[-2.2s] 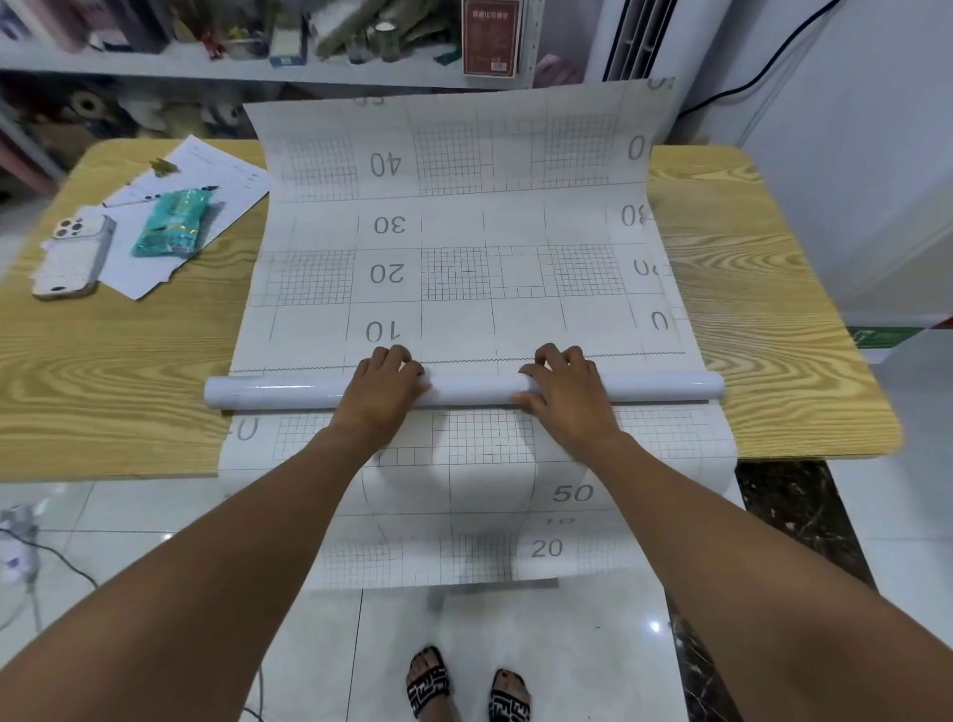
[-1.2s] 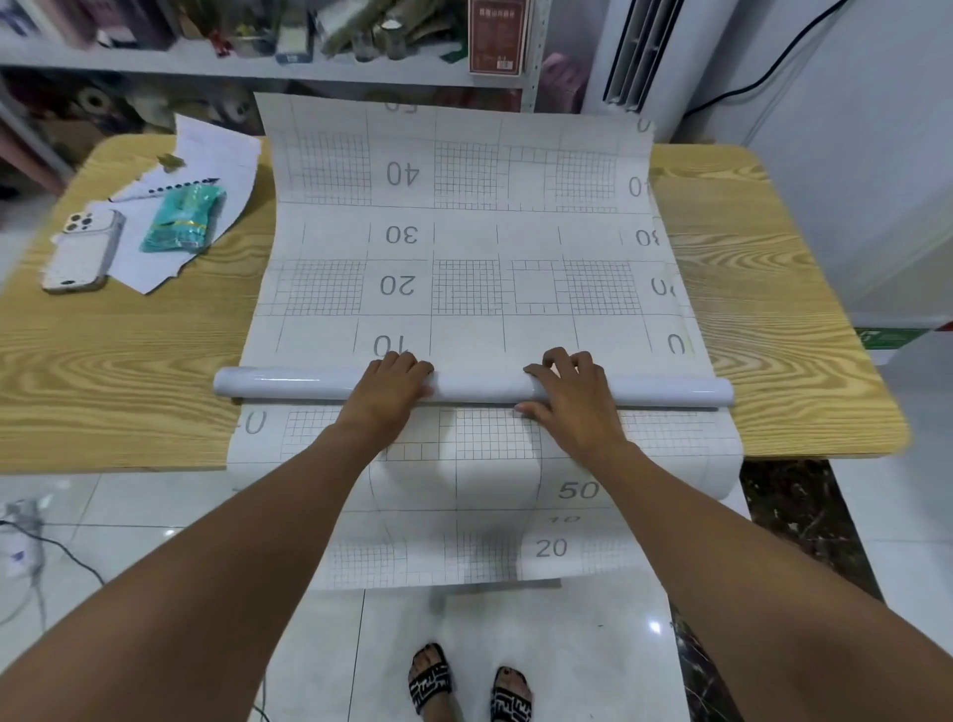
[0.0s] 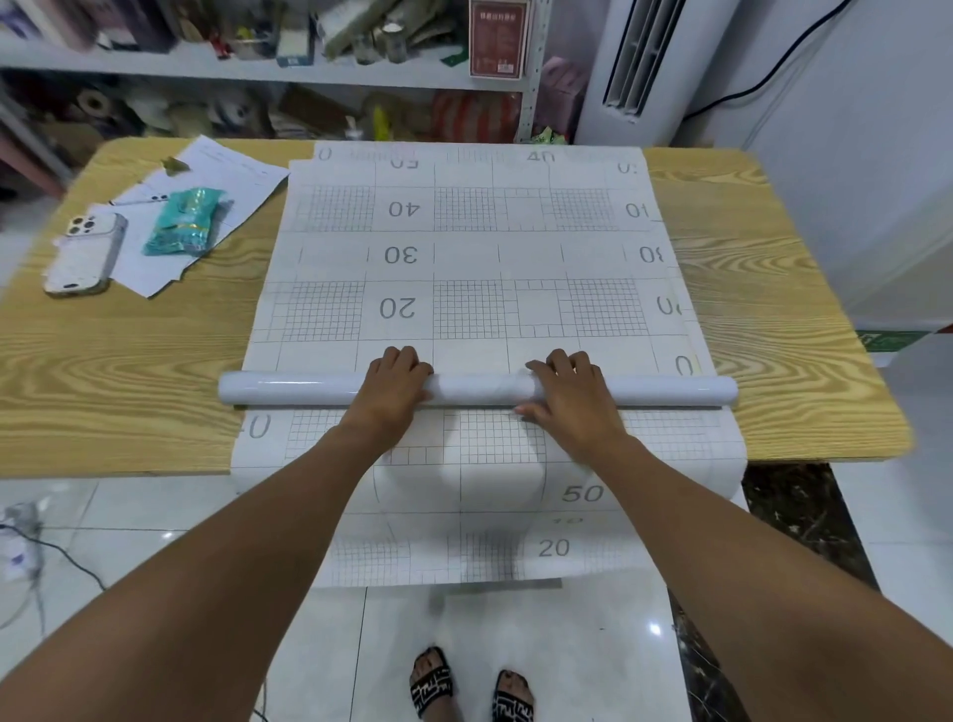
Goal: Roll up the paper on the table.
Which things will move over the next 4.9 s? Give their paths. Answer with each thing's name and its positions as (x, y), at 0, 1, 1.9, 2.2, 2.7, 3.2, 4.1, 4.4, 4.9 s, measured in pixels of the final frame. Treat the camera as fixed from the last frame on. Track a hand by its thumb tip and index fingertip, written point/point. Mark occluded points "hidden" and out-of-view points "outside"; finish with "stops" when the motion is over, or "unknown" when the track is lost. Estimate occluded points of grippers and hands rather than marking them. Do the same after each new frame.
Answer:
left hand: (415, 393)/(418, 377) (422, 403)/(427, 360) (415, 406)/(425, 372) (423, 425)/(422, 383) (423, 386)/(430, 363) (419, 428)/(415, 389) (411, 387)/(423, 352) (426, 404)/(418, 363) (429, 377)/(434, 334)
right hand: (516, 403)/(532, 365) (538, 389)/(533, 358) (530, 387)/(536, 370) (543, 384)/(539, 371) (519, 402)/(538, 357) (527, 396)/(540, 373) (531, 389)/(538, 364) (537, 386)/(545, 369) (530, 387)/(545, 370)

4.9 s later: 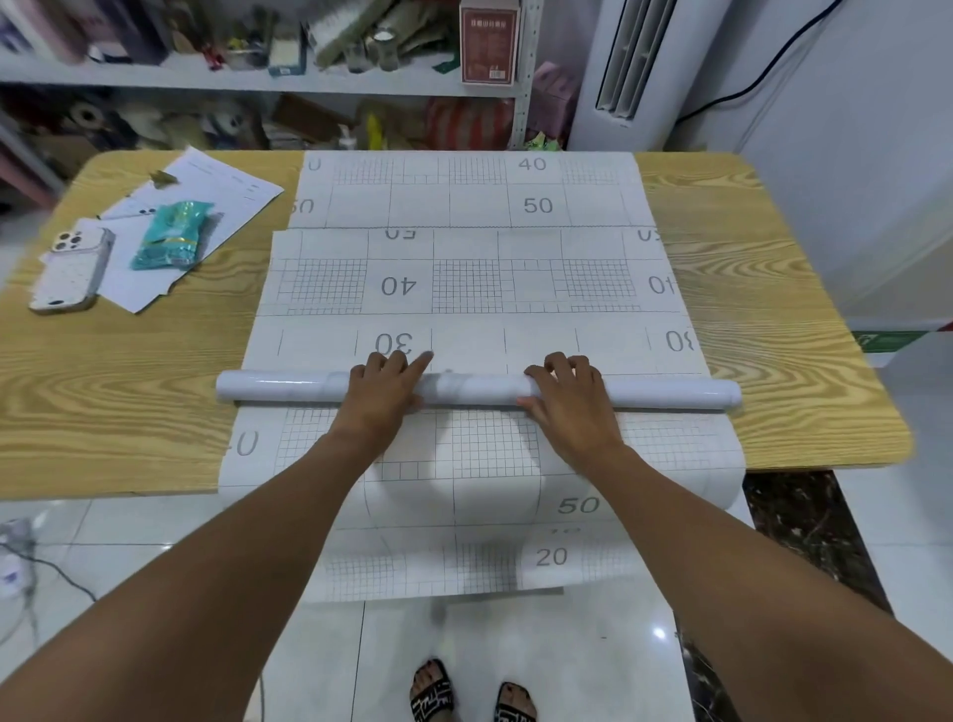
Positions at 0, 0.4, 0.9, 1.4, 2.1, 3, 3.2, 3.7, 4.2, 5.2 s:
left hand: (420, 389)/(424, 346) (422, 390)/(421, 353) (423, 419)/(414, 387) (413, 400)/(418, 369) (425, 420)/(419, 378) (420, 394)/(410, 385) (423, 433)/(405, 398) (422, 395)/(418, 377) (429, 417)/(415, 377) (408, 395)/(417, 379)

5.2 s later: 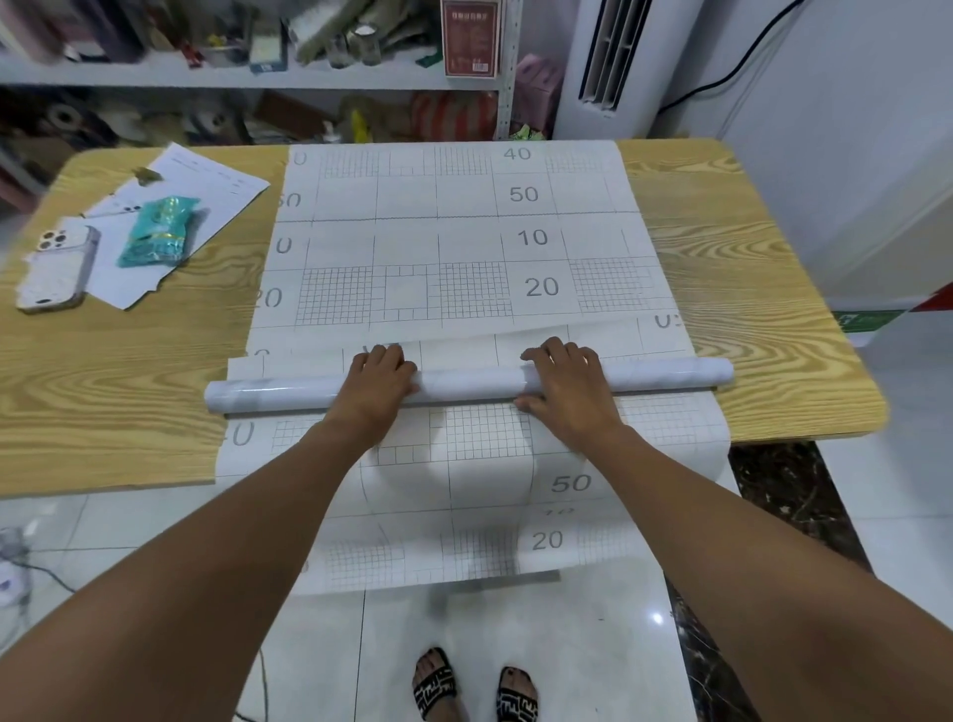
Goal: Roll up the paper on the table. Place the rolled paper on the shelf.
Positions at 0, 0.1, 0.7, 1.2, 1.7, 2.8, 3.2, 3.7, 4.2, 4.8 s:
glossy white paper roll with grid backing: (469, 384) (469, 384) (469, 387) (468, 385) (470, 377) (471, 239) (388, 70) outside hidden hidden
left hand: (401, 381)/(409, 365) (399, 378)/(412, 359) (414, 402)/(411, 365) (405, 380)/(410, 360) (424, 391)/(410, 346) (400, 266)/(383, 230) (278, 116)/(228, 73) outside unknown
right hand: (514, 395)/(527, 356) (520, 394)/(532, 360) (528, 378)/(533, 369) (508, 393)/(525, 360) (523, 374)/(525, 360) (519, 267)/(545, 221) (475, 113)/(494, 19) outside unknown

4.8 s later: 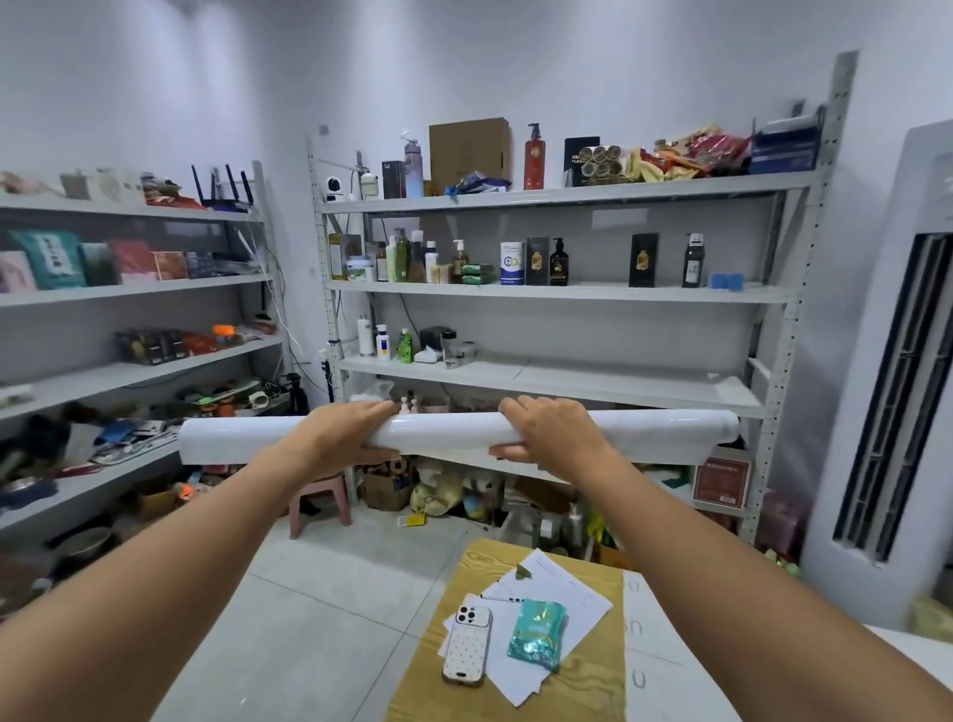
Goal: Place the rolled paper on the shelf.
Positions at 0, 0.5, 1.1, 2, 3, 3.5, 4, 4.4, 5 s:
glossy white paper roll with grid backing: (454, 433) (422, 383) (494, 353) (490, 344) (559, 338) (595, 347) (629, 370) (647, 376) (644, 376)
left hand: (396, 452)/(395, 415) (382, 393)/(381, 372) (463, 358)/(465, 342) (469, 346)/(472, 334) (539, 338)/(541, 332) (575, 346)/(581, 340) (609, 372)/(611, 365) (621, 385)/(624, 375) (631, 375)/(627, 368)
right hand: (490, 444)/(515, 411) (447, 395)/(467, 373) (511, 366)/(530, 352) (497, 351)/(516, 340) (565, 342)/(579, 337) (602, 350)/(615, 346) (641, 382)/(650, 373) (659, 388)/(665, 378) (653, 387)/(661, 379)

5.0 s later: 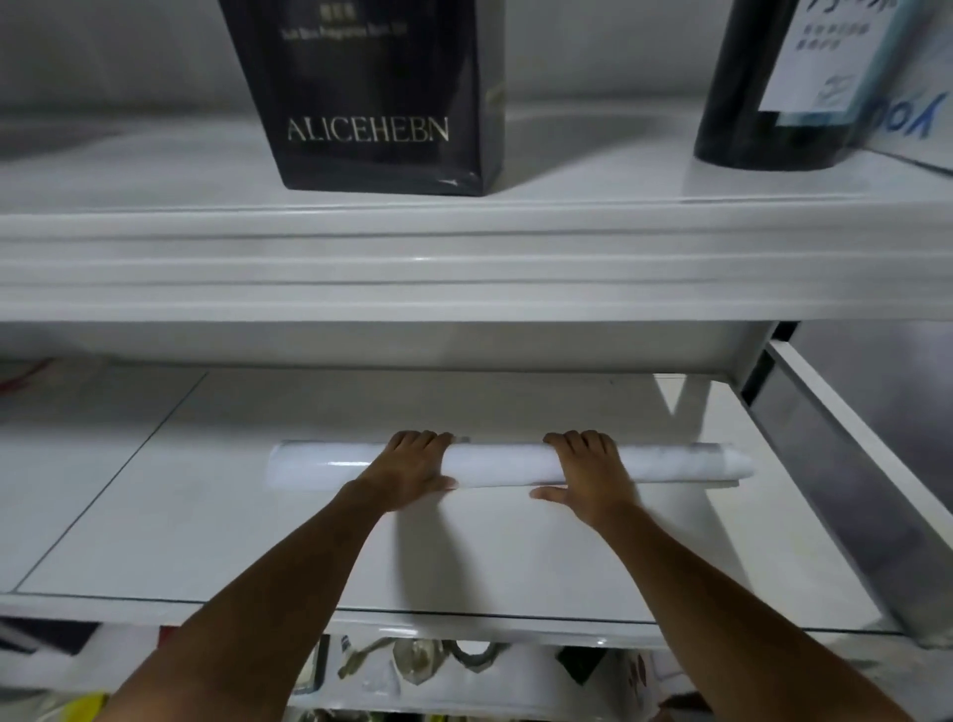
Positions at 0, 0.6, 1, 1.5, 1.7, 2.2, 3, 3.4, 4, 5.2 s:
glossy white paper roll with grid backing: (503, 463) (506, 447) (502, 460) (500, 493) (500, 489) (526, 451) (520, 438) (520, 449) (516, 461) (515, 461)
left hand: (462, 480)/(452, 432) (448, 503)/(451, 426) (437, 485)/(429, 423) (420, 515)/(425, 466) (406, 512)/(426, 467) (441, 501)/(460, 436) (433, 490)/(451, 418) (428, 509)/(452, 444) (425, 513)/(446, 443) (443, 484)/(444, 441)
right hand: (532, 502)/(554, 455) (550, 489)/(560, 436) (530, 512)/(539, 437) (537, 521)/(539, 467) (545, 526)/(543, 470) (567, 473)/(563, 423) (561, 475)/(567, 431) (561, 492)/(554, 435) (538, 503)/(543, 438) (521, 488)/(533, 437)

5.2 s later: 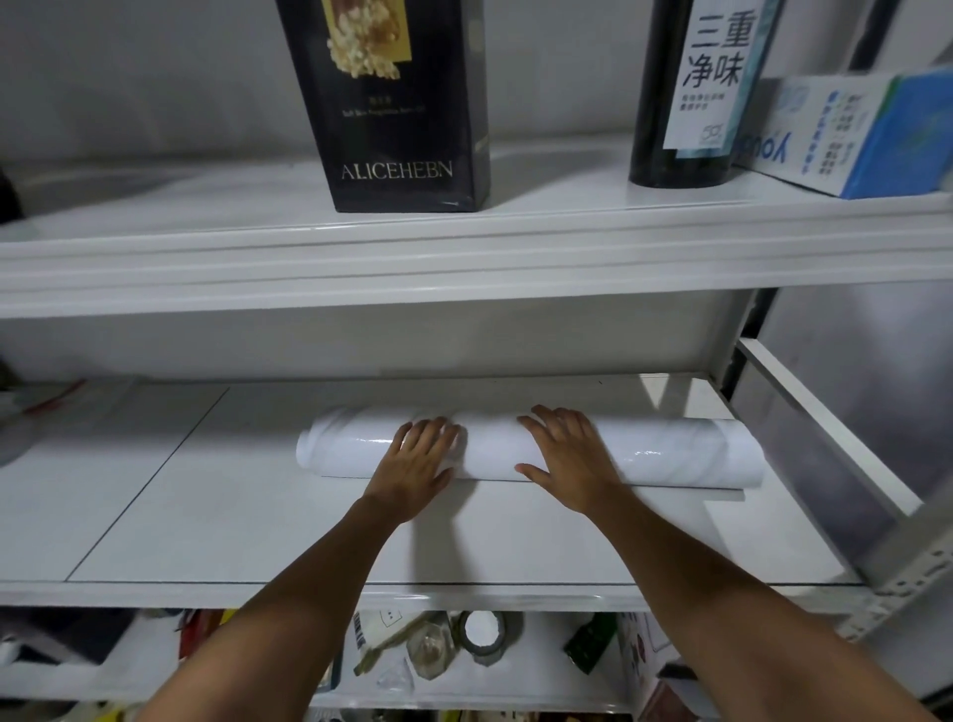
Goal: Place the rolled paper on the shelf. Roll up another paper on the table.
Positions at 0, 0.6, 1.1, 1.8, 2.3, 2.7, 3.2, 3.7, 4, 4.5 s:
glossy white paper roll with grid backing: (514, 448) (487, 464) (487, 464) hidden hidden hidden hidden hidden hidden hidden
left hand: (450, 470)/(450, 432) (466, 406)/(477, 365) (878, 605)/outside unknown
right hand: (520, 472)/(529, 426) (542, 428)/(554, 379) outside unknown

